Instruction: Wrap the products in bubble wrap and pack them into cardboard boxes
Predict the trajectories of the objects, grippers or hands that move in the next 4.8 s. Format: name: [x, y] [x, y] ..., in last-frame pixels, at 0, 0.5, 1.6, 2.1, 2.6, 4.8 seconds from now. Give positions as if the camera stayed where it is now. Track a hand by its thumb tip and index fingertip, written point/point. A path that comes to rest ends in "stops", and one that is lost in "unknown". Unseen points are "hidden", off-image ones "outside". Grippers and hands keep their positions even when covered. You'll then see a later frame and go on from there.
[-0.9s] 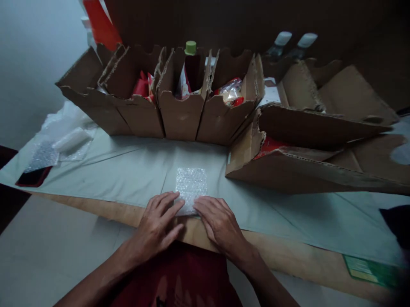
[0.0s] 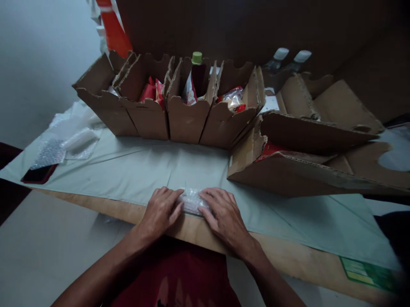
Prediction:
bubble wrap sheet: [192, 201] [205, 205] [286, 159] [268, 163] hidden hidden
cardboard box with red snack packets: [307, 160] [307, 160] [322, 178] [326, 173] [302, 169] [394, 219]
left hand: [179, 201]/[185, 193] [187, 216]/[186, 208] [261, 174]/[280, 176] [264, 174]/[283, 174] [262, 188]/[252, 150] [237, 221]/[248, 214]
right hand: [200, 205]/[196, 195] [206, 213]/[209, 211] [297, 159]/[298, 161] [275, 163]/[274, 161] [320, 194]/[327, 182] [349, 253]/[358, 235]

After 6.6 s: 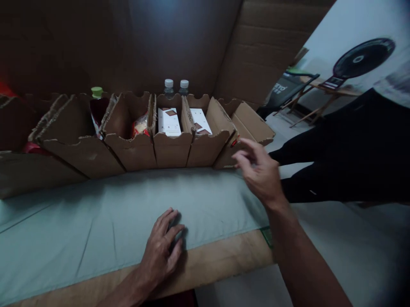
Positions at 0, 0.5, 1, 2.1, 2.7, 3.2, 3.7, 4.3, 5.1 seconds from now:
cardboard box with white carton: [208, 130] [225, 171] [253, 232] [169, 163] stops
bubble wrap sheet: hidden hidden hidden outside outside [67, 285] [143, 235] [127, 238] [128, 237]
left hand: [175, 238]/[184, 229] [167, 237]/[175, 226] [192, 223]/[190, 192] [7, 249]/[17, 234] outside outside/[64, 280] [54, 289]/[79, 265] [78, 274]/[82, 285] [82, 251]/[97, 245]
right hand: [239, 156]/[238, 141] [250, 210]/[238, 202] unknown

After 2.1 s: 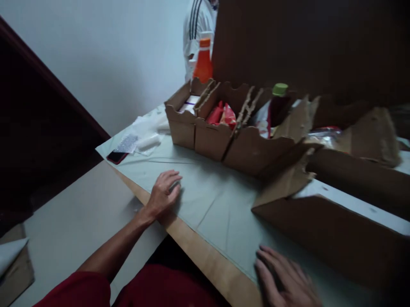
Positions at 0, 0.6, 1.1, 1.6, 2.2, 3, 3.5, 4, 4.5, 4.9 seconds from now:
bubble wrap sheet: [149, 142] [167, 153] [229, 262] [265, 267] [270, 266] [251, 254] [257, 261] [228, 258] [223, 222] [222, 214]
left hand: [177, 184]/[182, 178] [157, 163]/[158, 160] [204, 265]/[222, 251] [198, 239]/[219, 242] [209, 243]/[208, 253] [206, 222]/[213, 226] [199, 216]/[194, 213] [213, 187]/[225, 171] [202, 238]/[211, 222] [204, 222]/[210, 200]
right hand: [260, 265]/[257, 253] [215, 228]/[215, 212] [244, 238]/[243, 223] outside [323, 292]/[332, 272] [267, 280]/[263, 259] outside outside/[219, 290] outside/[264, 264] [226, 262]/[218, 243]

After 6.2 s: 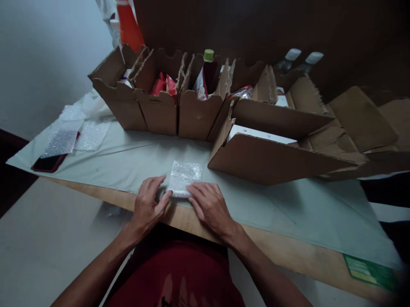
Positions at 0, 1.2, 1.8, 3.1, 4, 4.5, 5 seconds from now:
cardboard box with white carton: [275, 145] [275, 145] [274, 147] [252, 157] [223, 175] [328, 226] [361, 206]
bubble wrap sheet: [184, 180] [378, 182] [323, 146] [302, 170] [269, 199] [365, 267] [383, 239]
left hand: [168, 190]/[167, 178] [229, 188]/[248, 152] [243, 143]/[254, 138] [217, 189]/[206, 162] [181, 193]/[171, 178] [264, 202]/[252, 169] [316, 233]/[295, 187]
right hand: [191, 197]/[184, 189] [394, 179]/[397, 167] [332, 149]/[329, 150] [275, 189]/[276, 181] [271, 208]/[271, 177] unknown

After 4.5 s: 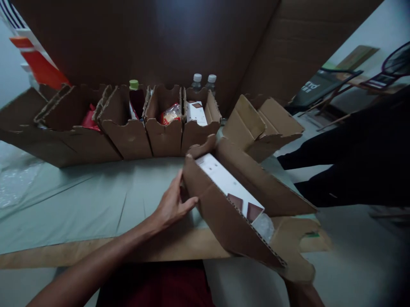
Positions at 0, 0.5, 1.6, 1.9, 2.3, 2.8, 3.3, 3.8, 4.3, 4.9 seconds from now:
cardboard box with white carton: [242, 203] [256, 179] [243, 147] [242, 137] [237, 128] [231, 125] stops
bubble wrap sheet: [263, 227] [268, 200] [243, 163] [237, 144] hidden hidden hidden hidden hidden hidden
cardboard box with white carton: [200, 118] [200, 118] [200, 118] [200, 118] [200, 118] [200, 118] [218, 178] [211, 194] [141, 176] [153, 173]
left hand: [197, 200]/[187, 172] [233, 212]/[220, 178] [224, 209]/[217, 177] [224, 214]/[219, 183] [224, 213]/[220, 184] [224, 209]/[219, 183] [165, 212]/[165, 195] [175, 200]/[165, 176] [129, 211]/[107, 192] [126, 207]/[112, 189]

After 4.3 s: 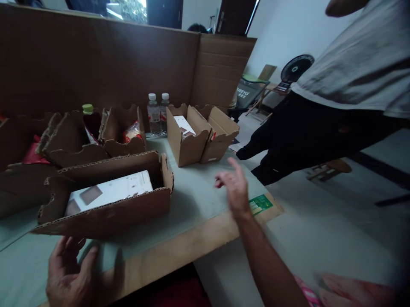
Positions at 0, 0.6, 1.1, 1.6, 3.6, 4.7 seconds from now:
cardboard box with white carton: [109, 198] [123, 191] [112, 180] [101, 177] [88, 175] [88, 175]
bubble wrap sheet: hidden hidden outside outside outside [72, 243]
left hand: [98, 239]/[68, 227] [95, 236]/[75, 222] [93, 220]/[77, 205] [84, 215]/[77, 205] outside [92, 259]/[97, 243]
right hand: [217, 172]/[225, 156] [197, 187]/[196, 174] [151, 198]/[152, 180] [145, 199]/[141, 182] [144, 194]/[152, 185] unknown

